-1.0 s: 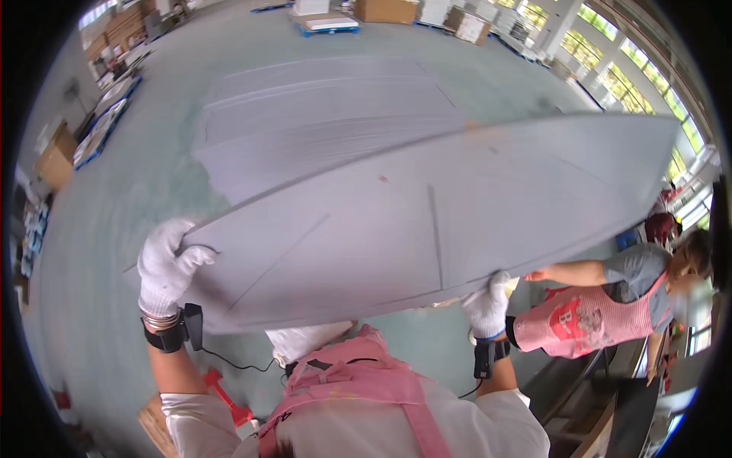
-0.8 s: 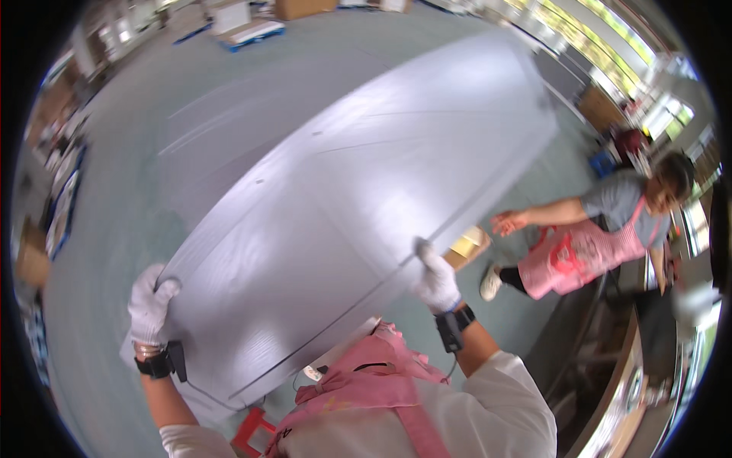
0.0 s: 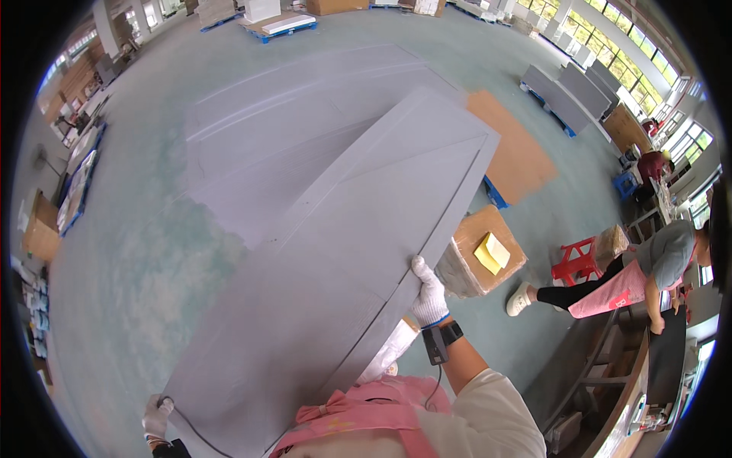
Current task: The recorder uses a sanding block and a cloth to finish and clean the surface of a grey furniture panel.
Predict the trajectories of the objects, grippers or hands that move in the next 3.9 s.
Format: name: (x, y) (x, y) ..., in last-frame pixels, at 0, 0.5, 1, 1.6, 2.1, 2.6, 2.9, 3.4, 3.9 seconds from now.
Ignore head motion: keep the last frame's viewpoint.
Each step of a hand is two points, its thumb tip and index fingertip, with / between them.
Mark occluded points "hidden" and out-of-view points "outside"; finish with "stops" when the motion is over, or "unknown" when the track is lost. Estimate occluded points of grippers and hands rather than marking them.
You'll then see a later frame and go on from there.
grey furniture panel: (345, 246) (261, 239) (261, 163) (310, 107) (298, 114) (287, 115) (280, 111) (285, 122) (283, 121)
left hand: (168, 399)/(166, 396) (137, 363)/(147, 365) (122, 281)/(133, 286) (175, 187)/(183, 199) (193, 177)/(194, 188) (202, 176)/(198, 178) (198, 176)/(194, 174) (214, 177)/(210, 189) (212, 176)/(207, 184)
right hand: (416, 261)/(406, 256) (343, 244)/(340, 238) (324, 181)/(322, 180) (362, 131)/(361, 133) (340, 139)/(341, 146) (327, 145)/(331, 158) (327, 147)/(330, 158) (348, 149)/(349, 159) (355, 149)/(353, 158)

